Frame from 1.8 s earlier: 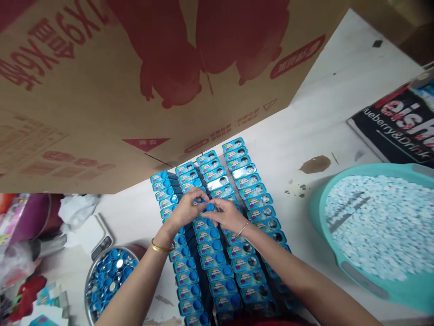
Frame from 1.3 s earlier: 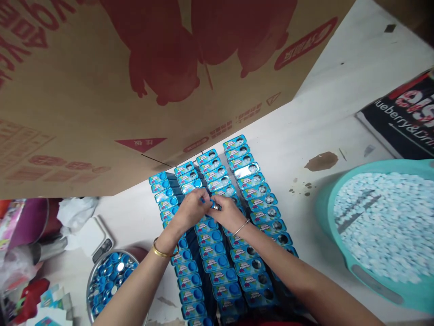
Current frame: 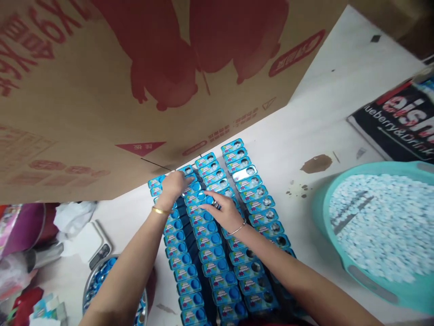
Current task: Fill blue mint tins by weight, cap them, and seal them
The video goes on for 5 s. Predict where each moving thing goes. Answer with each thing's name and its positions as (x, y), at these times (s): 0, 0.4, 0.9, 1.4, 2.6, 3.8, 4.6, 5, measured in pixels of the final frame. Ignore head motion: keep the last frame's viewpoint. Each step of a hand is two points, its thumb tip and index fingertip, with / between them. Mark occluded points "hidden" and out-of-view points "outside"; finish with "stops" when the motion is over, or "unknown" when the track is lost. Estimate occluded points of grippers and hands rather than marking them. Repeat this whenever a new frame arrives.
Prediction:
handful of blue metal caps: (215, 204) (213, 197) (218, 199) (223, 199) (234, 194) (230, 191) (242, 207) (235, 205)
left hand: (194, 178)/(186, 183) (210, 190)/(204, 190) (188, 169)/(182, 174) (217, 190)/(215, 185) (215, 166)/(212, 159) (230, 186)/(228, 188) (229, 183)/(224, 182) (222, 182)/(218, 186)
right hand: (201, 206)/(202, 195) (202, 199)/(203, 190) (215, 187)/(210, 189) (220, 182)/(214, 190) (233, 172)/(224, 186) (227, 184)/(229, 181) (240, 184)/(235, 188) (232, 198)/(233, 192)

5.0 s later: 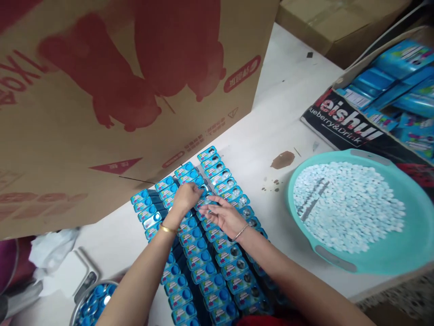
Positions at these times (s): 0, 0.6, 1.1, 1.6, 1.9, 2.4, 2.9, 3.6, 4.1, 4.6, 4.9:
handful of blue metal caps: hidden hidden hidden hidden hidden hidden hidden outside outside outside (263, 293)
left hand: (202, 190)/(199, 195) (213, 205)/(211, 203) (213, 214)/(213, 217) (206, 196)/(205, 195) (207, 193)/(197, 185) outside/(116, 323) outside outside outside (208, 226)/(208, 228) (214, 207)/(207, 207)
right hand: (208, 205)/(211, 199) (215, 212)/(219, 199) (217, 208)/(215, 199) (216, 208)/(210, 195) (216, 206)/(209, 195) (152, 311)/(142, 290) outside outside outside (247, 304)/(242, 292) (252, 257)/(238, 267)

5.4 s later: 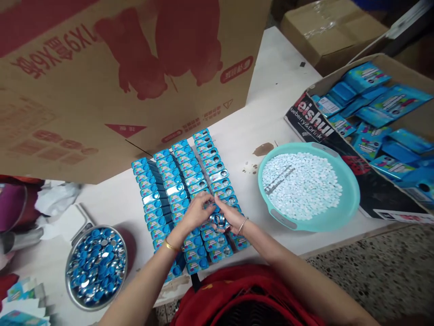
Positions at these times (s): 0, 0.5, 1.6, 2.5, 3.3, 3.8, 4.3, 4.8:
handful of blue metal caps: (218, 220) (223, 214) (227, 218) (234, 224) (232, 234) (237, 237) (237, 235) (235, 234)
left hand: (215, 203)/(215, 203) (202, 184)/(197, 186) (205, 192)/(202, 194) (210, 201)/(209, 205) (228, 224)/(227, 225) (206, 211)/(208, 212) (213, 209)/(208, 210) (224, 220)/(221, 219)
right hand: (213, 195)/(206, 207) (218, 199)/(214, 202) (222, 206)/(217, 205) (229, 207)/(226, 212) (227, 213)/(226, 221) (228, 220)/(229, 223) stops

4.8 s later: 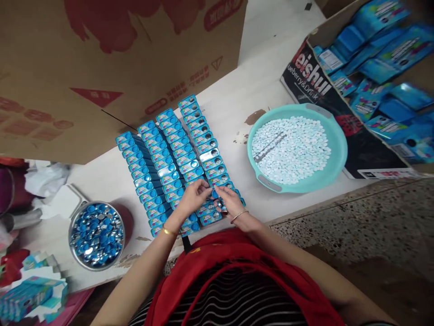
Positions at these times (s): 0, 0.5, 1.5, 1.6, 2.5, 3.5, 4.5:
handful of blue metal caps: (219, 199) (220, 208) (224, 219) (226, 218) (244, 219) (243, 234) (234, 239)
left hand: (210, 189)/(208, 189) (203, 193)/(203, 192) (212, 209)/(214, 211) (210, 204)/(211, 206) (223, 184)/(222, 179) (210, 205)/(211, 204) (227, 231)/(225, 233)
right hand: (214, 187)/(216, 192) (216, 192)/(217, 199) (220, 204)/(217, 207) (222, 203)/(218, 206) (239, 204)/(235, 206) (238, 219)/(230, 221) (230, 225)/(226, 226)

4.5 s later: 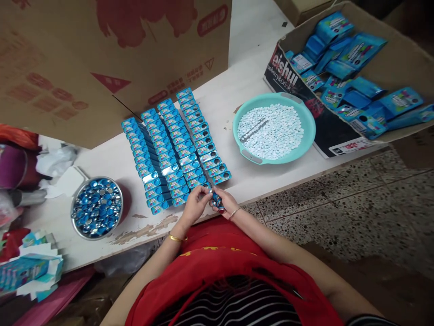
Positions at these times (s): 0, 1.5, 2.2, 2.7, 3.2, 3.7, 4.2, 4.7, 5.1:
handful of blue metal caps: (216, 199) (228, 192) (240, 189) (233, 183) (235, 178) (229, 174) (231, 169) (223, 165) (223, 159)
left hand: (210, 193)/(209, 195) (223, 187)/(224, 187) (227, 173)/(224, 171) (220, 167)/(220, 167) (224, 164)/(216, 164) (219, 166)/(221, 167) (217, 158)/(210, 159) (220, 163)/(220, 166) (211, 151)/(208, 154)
right hand: (213, 186)/(210, 190) (220, 198)/(223, 178) (239, 182)/(239, 182) (234, 173)/(233, 178) (238, 171)/(237, 173) (231, 163)/(230, 170) (230, 159)/(231, 166) (222, 156)/(222, 163) (222, 149)/(224, 158)

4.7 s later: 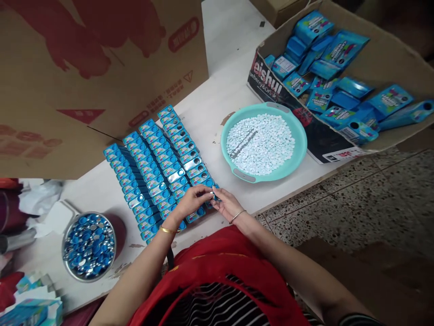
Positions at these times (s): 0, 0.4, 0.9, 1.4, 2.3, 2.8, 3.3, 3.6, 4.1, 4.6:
handful of blue metal caps: (216, 197) (215, 189) (210, 178) hidden hidden hidden hidden hidden hidden hidden
left hand: (213, 194)/(214, 195) (202, 175)/(200, 179) (210, 172)/(205, 175) (203, 185)/(207, 183) (194, 165)/(195, 166) (200, 168)/(192, 170) (205, 177)/(208, 174) (195, 160)/(191, 166) (195, 167)/(191, 170) (96, 267)/(84, 269)
right hand: (213, 188)/(215, 192) (213, 180)/(216, 185) (208, 166)/(212, 175) unknown

